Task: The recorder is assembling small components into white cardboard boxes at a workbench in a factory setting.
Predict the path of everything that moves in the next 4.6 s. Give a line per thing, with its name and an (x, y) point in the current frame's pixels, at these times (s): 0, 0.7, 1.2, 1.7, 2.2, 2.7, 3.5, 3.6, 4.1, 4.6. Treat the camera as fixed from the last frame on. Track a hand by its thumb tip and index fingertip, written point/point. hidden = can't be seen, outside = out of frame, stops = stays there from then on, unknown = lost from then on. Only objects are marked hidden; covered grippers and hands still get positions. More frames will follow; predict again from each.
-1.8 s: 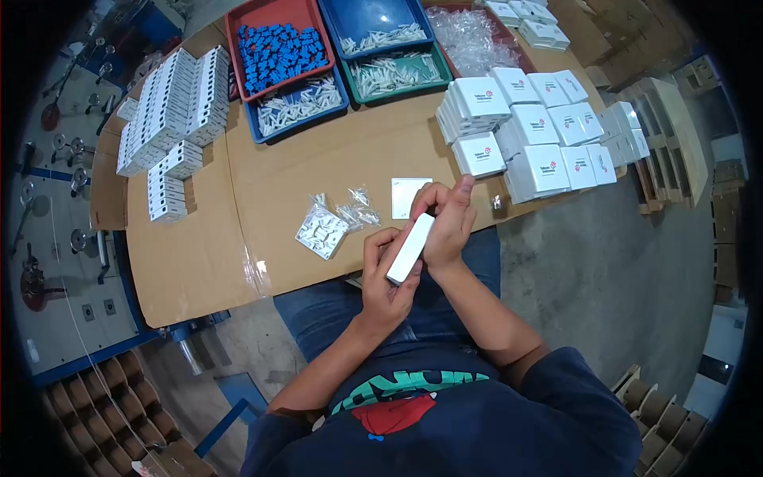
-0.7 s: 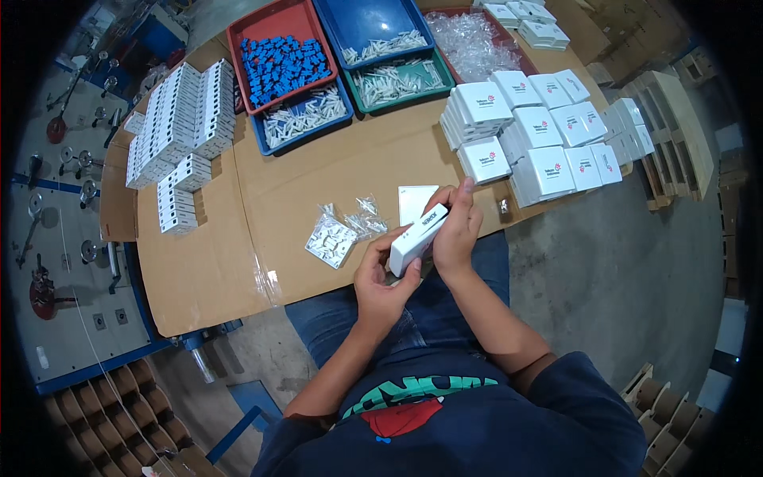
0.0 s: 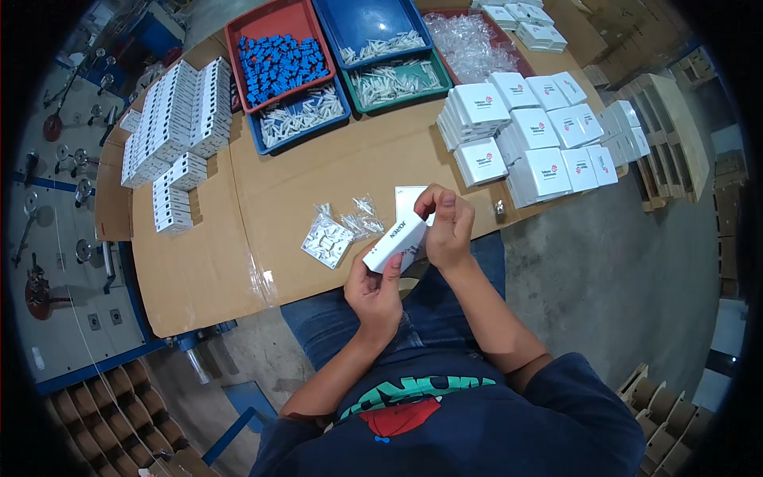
white square plastic box with logo: (397, 243) (389, 250) (426, 246) (420, 243) (458, 195) (487, 160) stops
white plastic box base: (327, 241) (327, 241) (327, 241) (327, 241) (327, 241) (329, 241) (298, 254) (299, 257) (339, 245) (342, 250)
white square lid with logo: (409, 202) (409, 202) (409, 202) (409, 202) (409, 202) (409, 202) (412, 204) (415, 204) (402, 217) (355, 246)
left hand: (400, 258)/(384, 239) (376, 272)/(354, 251) (422, 266)/(408, 243) (413, 251)/(409, 232) (383, 215)/(372, 200) (327, 248)/(293, 238) (285, 249)/(285, 228) (283, 257)/(292, 220) (306, 232)/(339, 205) (313, 233)/(342, 206)
right hand: (448, 187)/(421, 215) (465, 182)/(419, 209) (486, 174)/(445, 195) (453, 174)/(437, 202) (468, 210)/(461, 209) (500, 179)/(495, 182) (420, 207)/(429, 198) (427, 204)/(411, 197) (438, 183)/(398, 190) (392, 213)/(381, 201)

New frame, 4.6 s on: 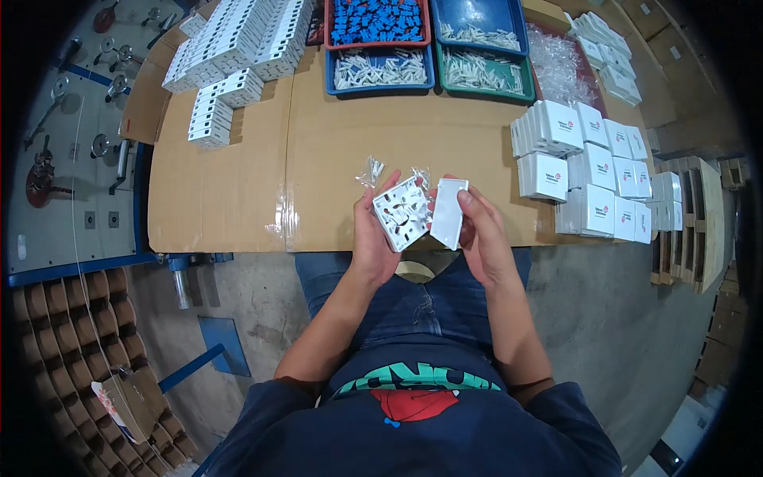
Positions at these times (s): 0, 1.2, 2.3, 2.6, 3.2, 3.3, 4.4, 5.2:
white plastic box base: (403, 213) (400, 234) (404, 234) (406, 228) (409, 215) (409, 217) (428, 236) (439, 203)
white square lid with logo: (449, 213) (418, 235) (422, 234) (405, 204) (413, 232) (414, 233) (431, 246) (436, 226)
left hand: (367, 188)/(403, 171) (387, 189)/(428, 200) (391, 200)/(423, 210) (382, 203)/(395, 189) (410, 238)/(408, 209) (411, 243)/(409, 217) (423, 255)/(423, 230) (421, 226)/(413, 203)
right hand: (459, 195)/(446, 179) (413, 267)/(415, 201) (416, 264)/(413, 204) (418, 235)/(456, 180) (428, 245)/(427, 224) (429, 247)/(427, 228) (440, 248)/(436, 227) (443, 232)/(446, 217)

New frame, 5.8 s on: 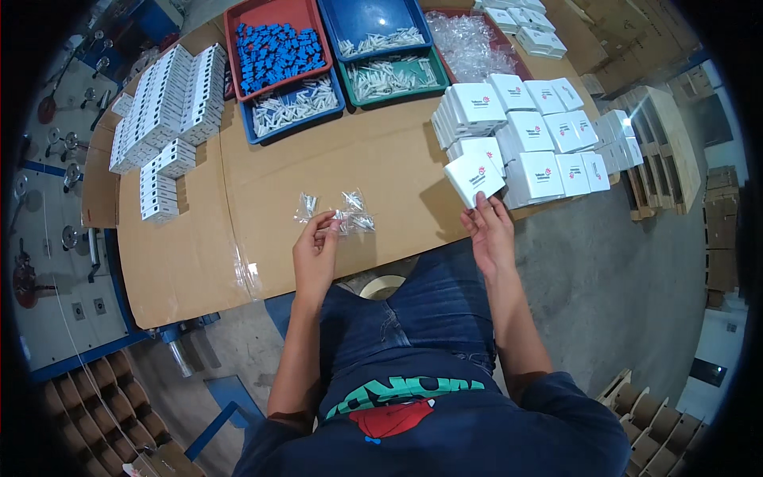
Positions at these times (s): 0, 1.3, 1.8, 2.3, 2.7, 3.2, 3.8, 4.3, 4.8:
white square lid with logo: (475, 178) (479, 151) stops
small clear bag of wall plugs: (361, 222) (357, 222) (379, 224) (385, 222) (384, 202) (382, 149) (321, 92) (310, 86) (344, 55)
small clear bag of wall plugs: (343, 221) (342, 222) (326, 241) (326, 246) (332, 240) (321, 240) (314, 261) (309, 257) (322, 252)
left hand: (338, 225)/(335, 213) (344, 245)/(335, 229) (311, 228)/(317, 226) (317, 230)/(328, 226) (323, 230)/(334, 227) (315, 227)/(320, 228) (308, 244)/(305, 253) (292, 245)/(309, 245) (312, 242)/(312, 244)
right hand: (477, 197)/(475, 194) (377, 235)/(373, 215) (390, 224)/(382, 210) (390, 213)/(376, 212) (392, 199)/(378, 199) (377, 138)/(380, 138) (323, 98)/(326, 83) (317, 80)/(317, 77) (356, 52)/(359, 47)

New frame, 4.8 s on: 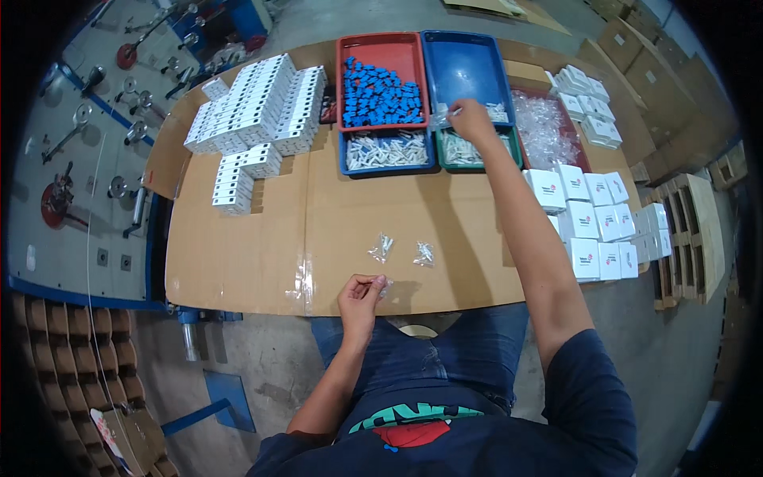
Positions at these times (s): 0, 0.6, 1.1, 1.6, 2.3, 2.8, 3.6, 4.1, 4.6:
small clear bag of wall plugs: (385, 287) (412, 263) (419, 258) (469, 184) (463, 103) (488, 91) hidden hidden hidden
small clear bag of wall plugs: (381, 248) (381, 248) (381, 248) (381, 248) (381, 248) (381, 248) (383, 247) (396, 276) (443, 231)
left hand: (380, 277)/(379, 278) (403, 253)/(409, 250) (407, 252)/(402, 237) (347, 313)/(345, 303) (338, 321)/(339, 314) (351, 307)/(346, 302) (381, 258)/(376, 252) (384, 261)/(380, 247) (382, 263)/(376, 255)
right hand: (451, 116)/(453, 112) (483, 184)/(476, 173) (429, 252)/(419, 247) (472, 167)/(473, 171) (466, 93)/(464, 90) (491, 91)/(487, 87) (457, 220)/(448, 200) (396, 268)/(386, 266) (451, 227)/(447, 228)

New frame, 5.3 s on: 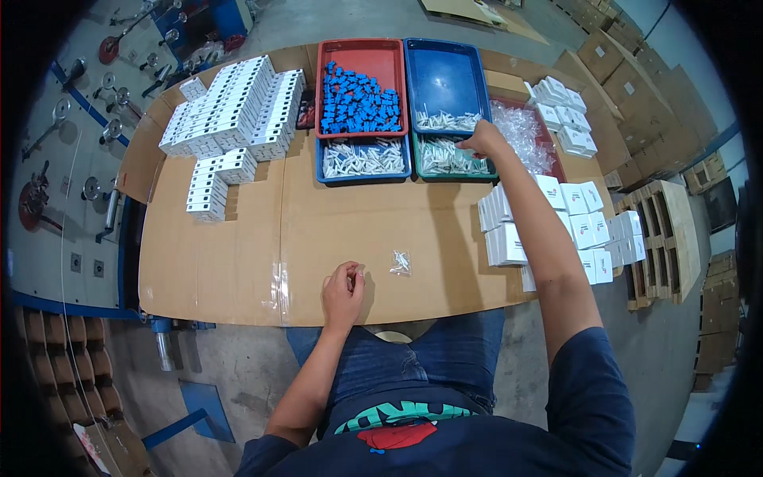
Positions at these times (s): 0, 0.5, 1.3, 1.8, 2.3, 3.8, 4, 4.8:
small clear bag of wall plugs: (401, 262) (401, 262) (395, 263) (425, 249) (419, 259) (446, 100) (472, 101) hidden
left hand: (360, 274)/(356, 266) (364, 274)/(359, 266) (361, 275)/(357, 266) (360, 275)/(356, 267) (360, 275)/(357, 268) (362, 274)/(358, 268) (363, 274)/(360, 267) (342, 269)/(349, 265)
right hand: (456, 143)/(474, 146) (516, 128)/(524, 127) (412, 269)/(392, 263) (433, 238)/(420, 231) (423, 250)/(415, 246) (443, 94)/(440, 92) (472, 99)/(469, 97) (548, 164)/(542, 149)

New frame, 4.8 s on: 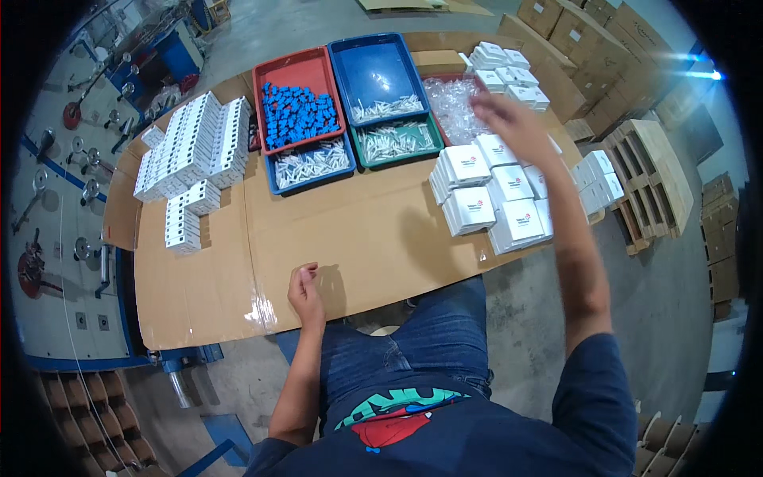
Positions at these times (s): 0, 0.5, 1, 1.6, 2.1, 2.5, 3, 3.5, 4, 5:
white plastic box base: hidden hidden hidden hidden hidden (434, 252) (395, 261) (362, 295) (352, 298) (362, 280)
white square lid with logo: (473, 206) (473, 206) (473, 206) (473, 206) (482, 207) (443, 251) (408, 255) (365, 291) (354, 290) (371, 277)
left hand: (312, 267)/(320, 263) (427, 310)/(415, 265) (405, 285)/(431, 266) (398, 326)/(400, 294) (388, 303)/(387, 277) (425, 266)/(422, 236) (406, 280)/(385, 233) (396, 341)/(356, 264) (374, 340)/(350, 272) (351, 263)/(366, 246)
right hand: (482, 121)/(476, 108) (430, 267)/(408, 247) (426, 277)/(405, 240) (465, 238)/(473, 208) (474, 232)/(483, 211) (441, 286)/(453, 257) (401, 274)/(409, 223) (353, 282)/(349, 246) (348, 291)/(341, 255) (369, 327)/(365, 236)

